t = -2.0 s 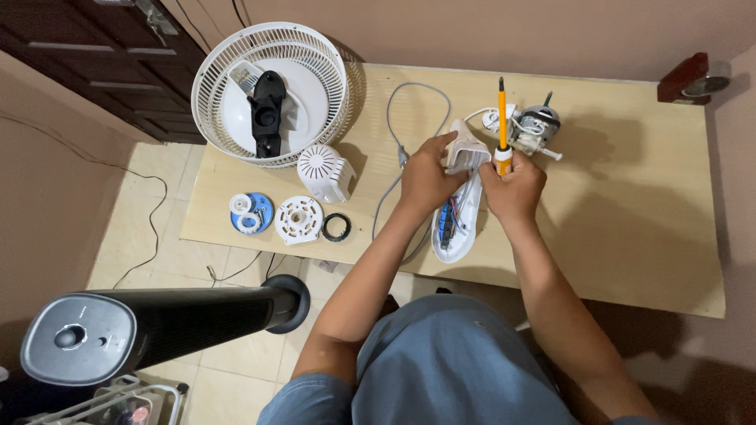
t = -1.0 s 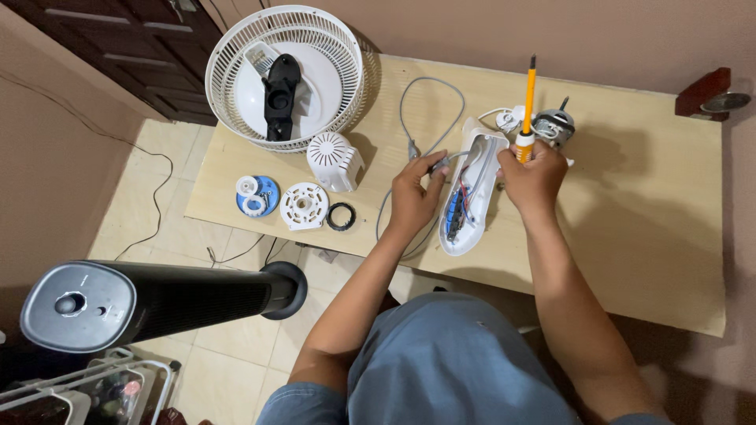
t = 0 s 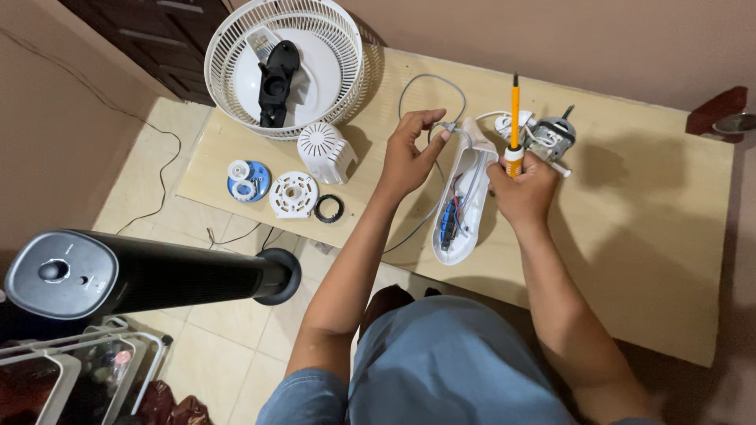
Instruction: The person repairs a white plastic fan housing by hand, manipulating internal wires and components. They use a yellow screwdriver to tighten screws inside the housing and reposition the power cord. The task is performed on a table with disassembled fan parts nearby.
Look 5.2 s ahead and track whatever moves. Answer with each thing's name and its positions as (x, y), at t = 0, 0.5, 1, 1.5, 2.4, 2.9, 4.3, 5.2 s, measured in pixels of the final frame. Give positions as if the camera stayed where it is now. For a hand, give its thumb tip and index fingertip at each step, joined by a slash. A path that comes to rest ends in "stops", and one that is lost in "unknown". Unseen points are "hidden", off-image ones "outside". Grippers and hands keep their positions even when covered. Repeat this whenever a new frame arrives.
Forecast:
yellow screwdriver: (514, 139) (518, 127) (523, 119) (509, 130) (475, 177) (471, 185) (437, 266) (442, 273)
white plastic fan housing: (465, 196) (457, 188) (453, 186) (448, 187) (437, 179) (439, 181) stops
gray power cord with plug: (454, 122) (417, 156) stops
left hand: (446, 135)/(443, 112) (363, 178)/(365, 164) (353, 222)/(354, 225) (409, 207)/(408, 199) (415, 221)/(412, 215) (416, 220)/(415, 216) (402, 212)/(412, 213) (419, 238)/(420, 203)
right hand: (494, 161)/(500, 165) (494, 149)/(499, 156) (495, 145)/(500, 152) (486, 153)/(491, 158) (458, 186)/(467, 197) (456, 191)/(470, 191) (435, 287)/(435, 282) (440, 300)/(437, 297)

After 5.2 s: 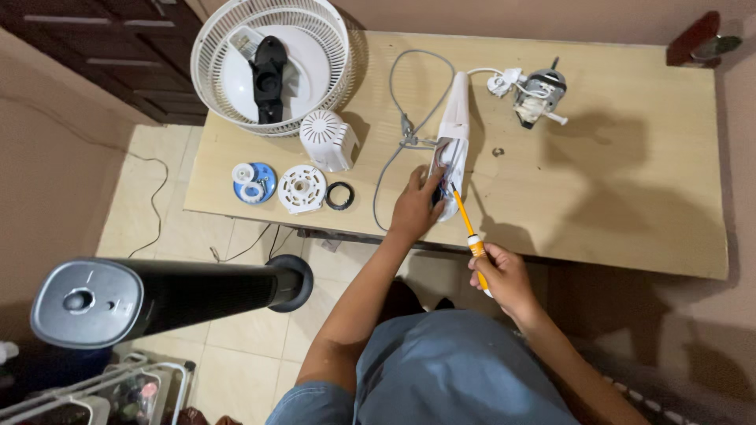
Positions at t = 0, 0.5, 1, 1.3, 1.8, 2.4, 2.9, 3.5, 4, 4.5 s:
yellow screwdriver: (471, 234) (461, 228) (453, 215) (450, 212) (451, 208) (447, 208) (446, 206) (445, 205) (441, 206) (437, 205)
left hand: (443, 203)/(440, 167) (440, 210)/(440, 180) stops
right hand: (475, 259)/(470, 258) (460, 255)/(464, 237) (455, 240)/(463, 225) (453, 237)/(461, 222) (452, 232)/(460, 225) (447, 229)/(457, 225) (446, 229)/(455, 225) (444, 227)/(455, 218) (440, 224)/(450, 210) (438, 232)/(440, 210)

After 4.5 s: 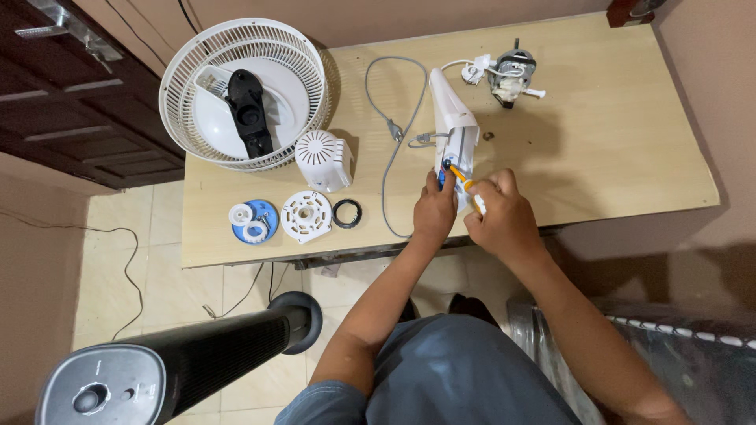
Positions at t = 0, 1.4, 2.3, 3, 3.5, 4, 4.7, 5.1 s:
yellow screwdriver: (468, 185) (473, 182) (468, 174) (471, 170) (489, 167) (503, 166) (491, 170) (497, 168)
white plastic fan housing: (456, 138) (456, 139) (456, 137) (456, 140) (477, 136) (468, 136) stops
left hand: (453, 192)/(448, 170) (454, 192)/(450, 171) (454, 194)/(449, 169) (458, 205)/(440, 171) stops
right hand: (475, 211)/(473, 189) (478, 198)/(493, 178) (479, 195)/(484, 164) (490, 190)/(476, 171) (491, 191)/(492, 171) (520, 187)/(512, 175) (508, 195)/(498, 180) (514, 191)/(506, 178)

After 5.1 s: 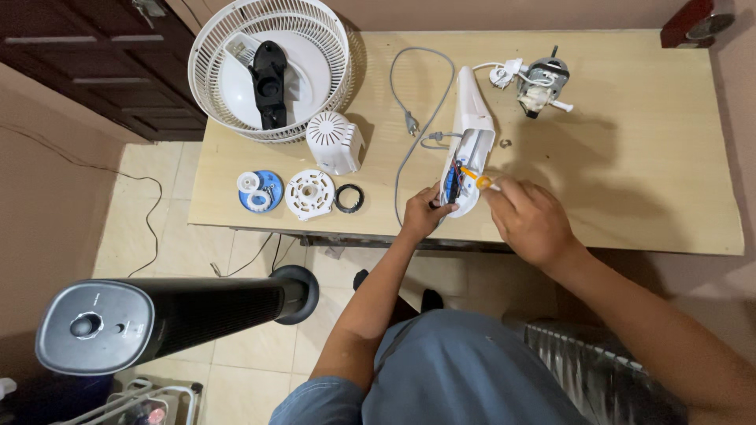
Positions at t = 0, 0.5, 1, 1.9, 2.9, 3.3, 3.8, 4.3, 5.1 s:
left hand: (456, 208)/(449, 181) (456, 209)/(448, 181) (456, 209)/(449, 181) (456, 208)/(449, 182) (456, 208)/(449, 185) (458, 203)/(449, 187) (451, 183)/(450, 163) stops
right hand: (494, 207)/(487, 192) (491, 217)/(476, 201) (497, 222)/(482, 206) (468, 212)/(482, 200) (465, 201)/(497, 195) (473, 209)/(493, 196) (485, 211)/(492, 188) stops

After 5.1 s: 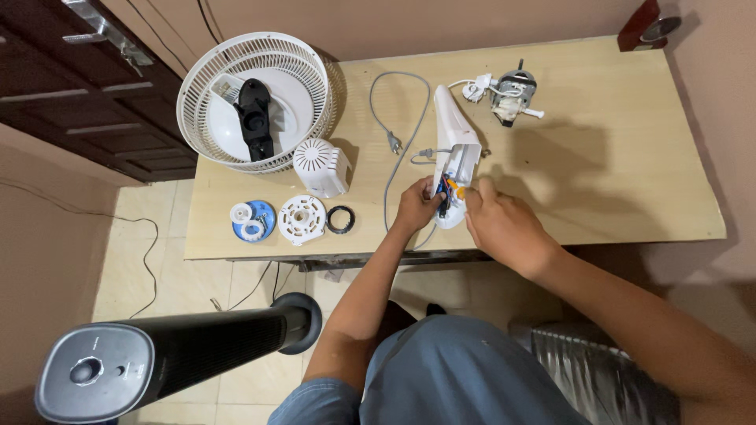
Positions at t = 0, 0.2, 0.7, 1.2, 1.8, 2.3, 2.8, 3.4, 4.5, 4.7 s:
yellow screwdriver: (461, 191) (463, 191) (454, 191) (454, 193) (449, 194) (453, 190) (450, 194) (455, 208) (450, 232) (450, 235)
white plastic fan housing: (457, 155) (455, 155) (455, 155) (455, 154) (456, 155) (453, 154) (455, 154) (454, 159) (441, 153) (440, 156)
left hand: (442, 197)/(437, 180) (442, 196)/(437, 179) (441, 196)/(437, 180) (440, 196)/(436, 180) (440, 197)/(437, 181) (440, 196)/(436, 180) (440, 197)/(437, 182) (413, 177)/(441, 177) (432, 131)/(445, 141) (428, 133)/(447, 140)
right hand: (470, 216)/(476, 201) (457, 205)/(490, 198) (465, 217)/(459, 206) (454, 210)/(471, 199) (459, 218)/(464, 206) (474, 207)/(472, 190) (449, 214)/(467, 206) (452, 226)/(474, 221) (444, 256)/(463, 249) (441, 258)/(461, 252)

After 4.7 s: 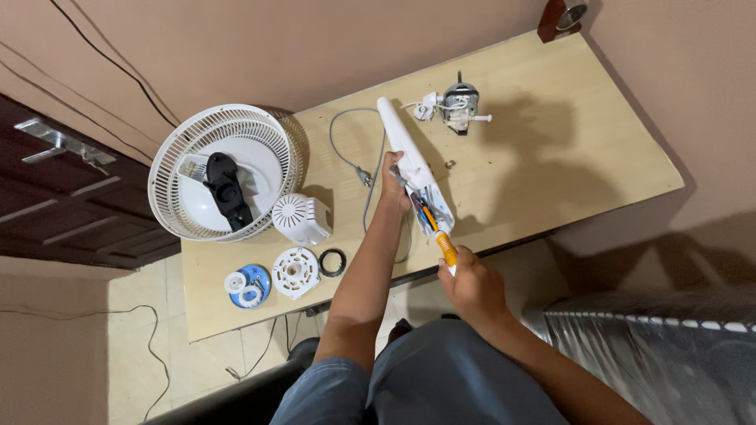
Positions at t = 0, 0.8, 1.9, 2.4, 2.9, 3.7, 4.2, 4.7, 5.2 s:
yellow screwdriver: (443, 240) (451, 244) (458, 240) (460, 236) (458, 239) (453, 230) (446, 223) (436, 219) (445, 220)
left hand: (400, 153)/(418, 155) (391, 161)/(413, 155) (393, 164)/(414, 157) (395, 164)/(416, 156) (393, 165)/(416, 158) (386, 159)/(407, 149) (383, 157)/(409, 156) stops
right hand: (440, 263)/(457, 252) (451, 266)/(467, 259) (465, 249)/(469, 252) (464, 244)/(472, 248) (459, 254)/(470, 249) (459, 238)/(459, 244) (454, 242)/(456, 233) (440, 234)/(446, 230) (449, 228)/(459, 221)

